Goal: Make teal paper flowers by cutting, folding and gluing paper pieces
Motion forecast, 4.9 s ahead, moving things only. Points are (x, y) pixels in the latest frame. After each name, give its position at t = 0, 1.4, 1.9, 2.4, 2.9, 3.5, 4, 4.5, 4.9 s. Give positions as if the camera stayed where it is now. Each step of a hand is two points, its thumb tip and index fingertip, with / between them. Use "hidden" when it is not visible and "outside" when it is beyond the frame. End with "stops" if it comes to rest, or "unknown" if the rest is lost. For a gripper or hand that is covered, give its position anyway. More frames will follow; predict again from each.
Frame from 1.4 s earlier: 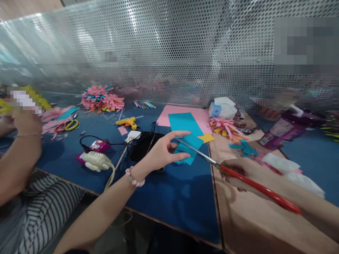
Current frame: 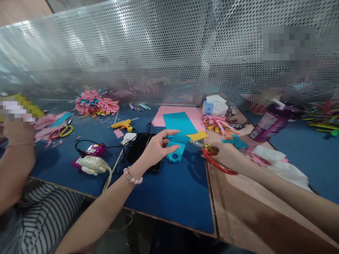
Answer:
small teal paper piece: (176, 147) (180, 148) (181, 144) (183, 145) (183, 144) (180, 147) (181, 148) stops
left hand: (179, 146)/(179, 133) (184, 151)/(183, 145) (177, 145)/(175, 140) (172, 143)/(173, 137) (175, 151)/(173, 151) (175, 144)/(175, 145) (178, 148)/(178, 146) (180, 150)/(181, 148) (180, 151)/(180, 150)

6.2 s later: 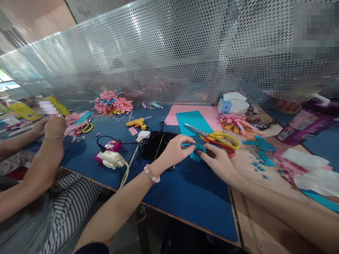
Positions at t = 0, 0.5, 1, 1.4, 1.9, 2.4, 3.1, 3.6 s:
small teal paper piece: (197, 146) (198, 145) (197, 143) (196, 143) (196, 143) (195, 143) (193, 147) (190, 139)
ring-shaped teal paper flower: (196, 155) (196, 154) (196, 151) (195, 151) (195, 150) (196, 151) (203, 149) (206, 160)
left hand: (195, 147)/(197, 145) (197, 149)/(198, 143) (195, 146)/(196, 141) (194, 147)/(196, 141) (195, 147)/(196, 141) (197, 148)/(195, 141) (194, 146)/(195, 141) (191, 138)/(187, 136)
right hand: (198, 150)/(199, 155) (199, 149)/(199, 146) (200, 147)/(199, 144) (200, 147)/(199, 143) (200, 146)/(199, 143) (200, 148)/(197, 142) (206, 144)/(204, 142) unknown

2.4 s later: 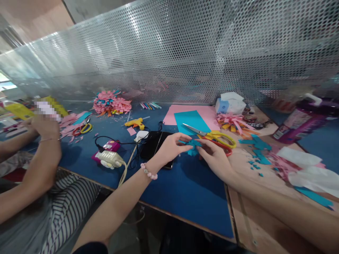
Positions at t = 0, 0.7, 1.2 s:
ring-shaped teal paper flower: (193, 150) (200, 148) (202, 159)
left hand: (194, 148)/(192, 140) (191, 146)/(192, 141) (188, 137)/(184, 136)
right hand: (197, 147)/(194, 142) (203, 143)/(201, 142) unknown

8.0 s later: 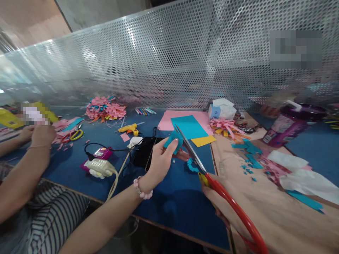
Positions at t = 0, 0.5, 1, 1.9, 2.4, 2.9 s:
small teal paper piece: (174, 140) (173, 139) (171, 139) (169, 138) stops
left hand: (179, 139)/(183, 146) (177, 138)/(180, 144) (176, 137)/(179, 144) (175, 136)/(177, 143) (174, 135)/(178, 139) (173, 135)/(176, 138)

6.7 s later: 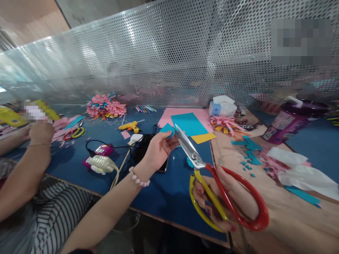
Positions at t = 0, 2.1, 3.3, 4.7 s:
large scissors with red and yellow handles: (203, 168) (216, 148) (212, 142) (200, 164)
small teal paper piece: (168, 131) (177, 135) (174, 138) (171, 136)
left hand: (171, 131)/(172, 135) (182, 136)/(181, 143) (179, 135)/(179, 140) (170, 133)/(171, 137)
right hand: (210, 164)/(200, 195) (265, 167)/(251, 164) (222, 157)/(216, 153) (196, 178)/(191, 172)

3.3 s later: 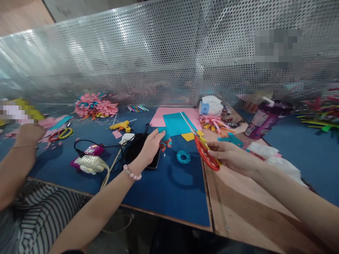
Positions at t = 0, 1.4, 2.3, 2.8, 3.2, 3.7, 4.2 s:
large scissors with red and yellow handles: (198, 138) (187, 158) (187, 159) (187, 159) (188, 161) stops
left hand: (168, 132)/(168, 137) (159, 130)/(160, 134) (166, 134)/(168, 141) (166, 134)/(169, 139) (166, 133)/(169, 140) (166, 133)/(169, 141) (163, 132)/(166, 140)
right hand: (206, 151)/(202, 148) (183, 171)/(179, 166) (185, 177)/(188, 175) (187, 178)/(191, 175) (188, 179)/(193, 177) (190, 181)/(194, 179) (190, 181)/(194, 180)

